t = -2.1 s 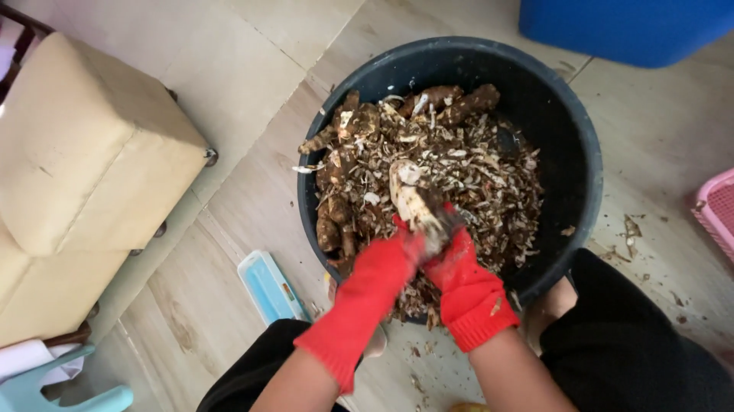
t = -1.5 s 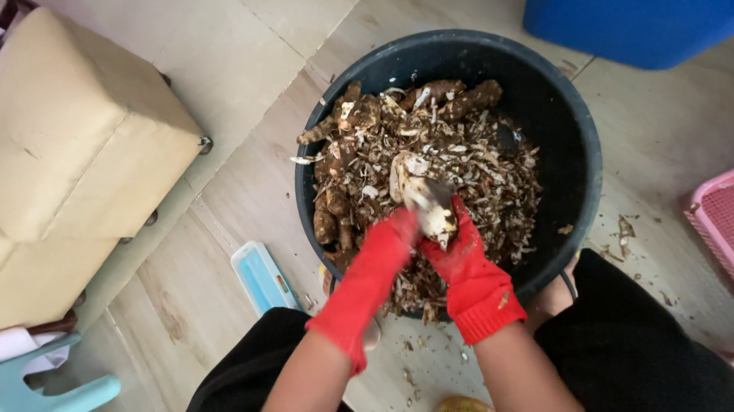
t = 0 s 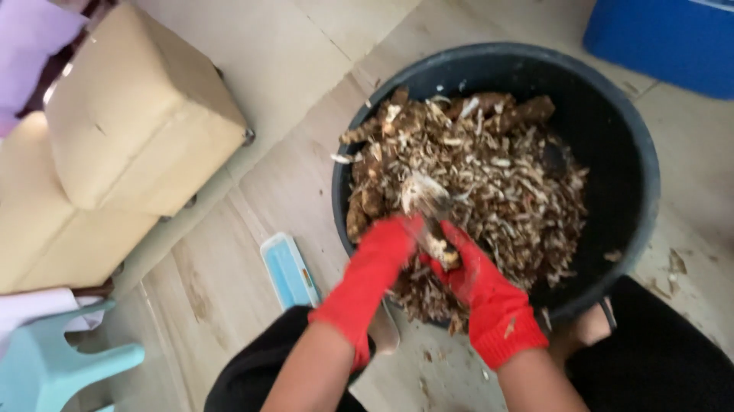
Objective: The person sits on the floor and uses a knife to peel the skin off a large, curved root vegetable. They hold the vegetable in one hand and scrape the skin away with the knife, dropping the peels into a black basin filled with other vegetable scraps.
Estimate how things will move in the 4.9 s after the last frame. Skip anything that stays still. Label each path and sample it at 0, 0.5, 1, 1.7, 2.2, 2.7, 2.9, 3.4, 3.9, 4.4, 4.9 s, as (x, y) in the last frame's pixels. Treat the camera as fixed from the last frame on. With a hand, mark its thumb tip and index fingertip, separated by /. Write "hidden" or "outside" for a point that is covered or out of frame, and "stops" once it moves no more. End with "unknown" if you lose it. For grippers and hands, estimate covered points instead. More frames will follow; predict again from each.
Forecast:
knife with yellow handle: (422, 217) (414, 201) (414, 232) (424, 206) (424, 205) (429, 235) (455, 248) (449, 236) (452, 239) (435, 233) (409, 196)
left hand: (420, 214)/(403, 221) (406, 215)/(411, 228) (411, 225)/(414, 247) (419, 211)/(406, 222) (408, 208)/(393, 212) (419, 250)/(404, 245) (436, 262)/(422, 257) (434, 242)/(423, 243) (431, 241)/(427, 250) (421, 250)/(413, 247) (396, 201)/(382, 208)
right hand: (441, 223)/(440, 225) (451, 216)/(441, 228) (463, 214)/(441, 231) (454, 213)/(443, 224) (454, 215)/(443, 222) (460, 220)/(447, 224) (465, 220)/(446, 220) (463, 209)/(448, 214) (472, 217)/(448, 213) (473, 214)/(453, 215) (449, 228)/(435, 237)

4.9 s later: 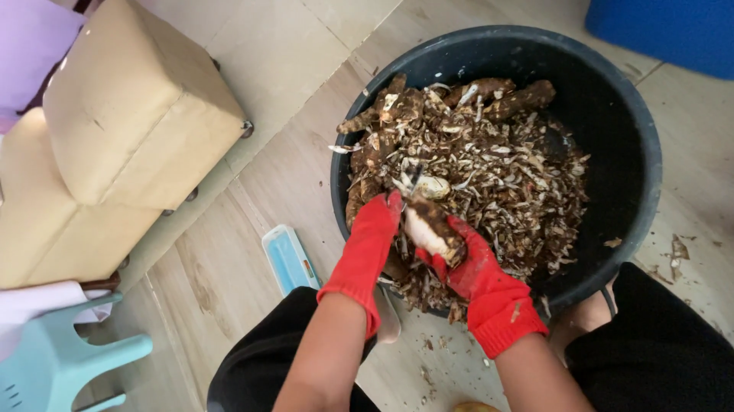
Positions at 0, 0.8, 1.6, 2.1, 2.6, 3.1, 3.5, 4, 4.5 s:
large curved root vegetable: (427, 217) (412, 221) (411, 220) (410, 219) (409, 220) (409, 216) (412, 221) (407, 219) (403, 216)
knife with yellow handle: (408, 185) (403, 197) (402, 201) (407, 217) (422, 227) (431, 230) (401, 219) (407, 218) (425, 233)
left hand: (394, 191)/(382, 198) (386, 207)/(390, 225) (391, 221)/(394, 249) (403, 229)/(392, 238) (408, 228)/(398, 244) (411, 231)/(396, 236) (391, 232)/(381, 237) (395, 231)/(384, 235) (409, 251)/(401, 257)
right hand: (448, 217)/(434, 225) (433, 221)/(429, 223) (431, 220)/(425, 226) (438, 224)/(429, 229) stops

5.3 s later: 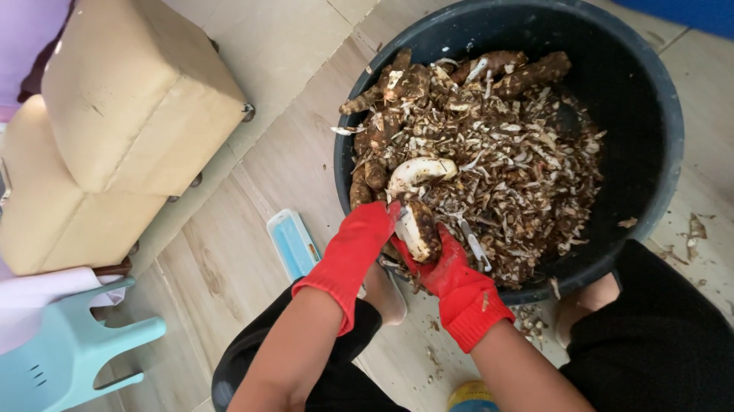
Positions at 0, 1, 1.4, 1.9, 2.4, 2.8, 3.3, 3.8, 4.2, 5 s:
knife with yellow handle: (401, 211) (419, 198) (433, 226) (416, 207) (418, 207) (416, 201) (414, 225) (411, 204) (414, 209) (402, 238)
left hand: (398, 211)/(384, 206) (411, 203)/(396, 202) (427, 243)/(410, 228) (404, 223)/(394, 220) (399, 220)/(386, 218) (403, 211)/(393, 210) (412, 229)/(387, 229) (397, 213)/(382, 214) (396, 222)/(383, 222) (394, 243)/(394, 252)
right hand: (438, 221)/(415, 220) (456, 213)/(424, 209) (457, 208)/(423, 219) (459, 208)/(427, 206) (460, 207)/(427, 210) (460, 202)/(426, 205) (461, 214)/(421, 213) (461, 207)/(421, 205) (461, 202)/(420, 208) (460, 199)/(417, 196)

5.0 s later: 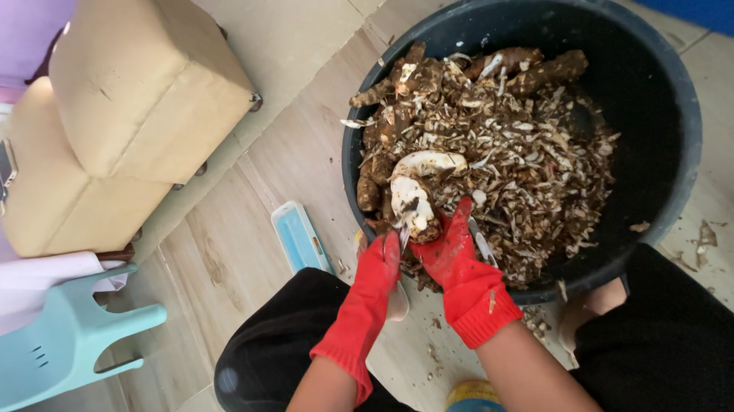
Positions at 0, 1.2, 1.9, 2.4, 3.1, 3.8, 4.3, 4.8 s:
large curved root vegetable: (413, 195) (405, 195) (408, 145) (462, 59) (441, 36) (488, 30) (448, 72) (445, 72)
knife with yellow handle: (405, 232) (414, 217) (403, 196) (394, 57) (448, 56) (524, 199) (456, 62) (424, 61)
left hand: (397, 237)/(397, 247) (410, 238)/(400, 230) (399, 153)/(407, 162) (396, 81)/(403, 74) (413, 60)/(404, 67) (488, 199)/(474, 193) (411, 69)/(408, 67) (398, 93)/(398, 92)
right hand: (466, 195)/(423, 191) (442, 199)/(423, 210) (416, 227)/(453, 171) (526, 135)/(502, 96) (493, 188)/(515, 55) (540, 124)/(535, 75) (522, 149)/(505, 77) (525, 127)/(498, 93)

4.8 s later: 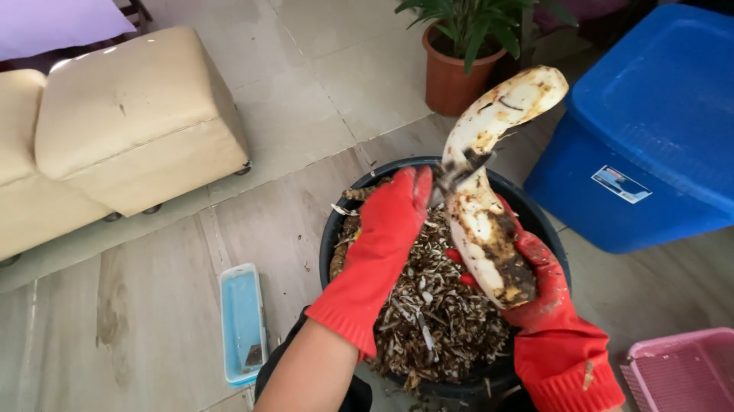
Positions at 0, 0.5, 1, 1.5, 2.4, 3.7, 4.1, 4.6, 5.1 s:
large curved root vegetable: (470, 185) (490, 181) (472, 181) (495, 183) (507, 178) (540, 176) (504, 179) (494, 183) (490, 184)
knife with yellow handle: (452, 177) (483, 230) (479, 214) (488, 213) (486, 206) (499, 209) (496, 186) (491, 214) (500, 265)
left hand: (436, 189)/(424, 191) (464, 220)/(450, 224) (461, 208)/(446, 213) (466, 226)/(453, 217) (458, 203)/(442, 210) (489, 229)/(465, 223) (480, 203)/(476, 204) (463, 228)/(454, 217) (474, 257)/(467, 241)
right hand: (514, 225)/(495, 206) (534, 221)/(511, 213) (507, 221)/(505, 202) (519, 213)/(500, 209) (528, 207)/(512, 205) (557, 201)/(534, 195) (525, 216)/(528, 182) (521, 211)/(518, 188) (511, 210)/(509, 192)

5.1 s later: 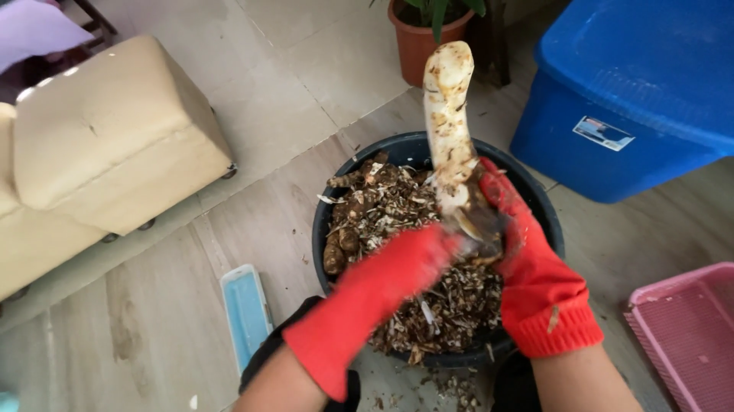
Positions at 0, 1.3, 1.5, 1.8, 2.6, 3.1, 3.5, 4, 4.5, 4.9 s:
large curved root vegetable: (454, 151) (469, 143) (467, 138) (469, 143) (467, 145) (478, 141) (479, 142) (499, 141) (489, 147) (500, 145)
knife with yellow handle: (473, 231) (476, 209) (475, 201) (484, 219) (483, 215) (476, 196) (483, 209) (493, 231) (484, 205) (494, 222)
left hand: (444, 227)/(440, 212) (445, 232)/(440, 219) (501, 266)/(453, 217) (504, 259)/(461, 228) (450, 227)/(446, 208) (460, 214)/(453, 218) (486, 239)/(455, 218) (500, 248)/(463, 232) (517, 249)/(470, 231) (497, 243)/(466, 236)
right hand: (476, 175)/(476, 156) (489, 166)/(490, 151) (488, 166)/(490, 152) (475, 169)/(480, 150) (484, 159)/(482, 153) (485, 218)/(508, 168) (493, 169)/(494, 165) (497, 153)/(490, 153) (512, 164)/(499, 167) (513, 161)/(495, 164)

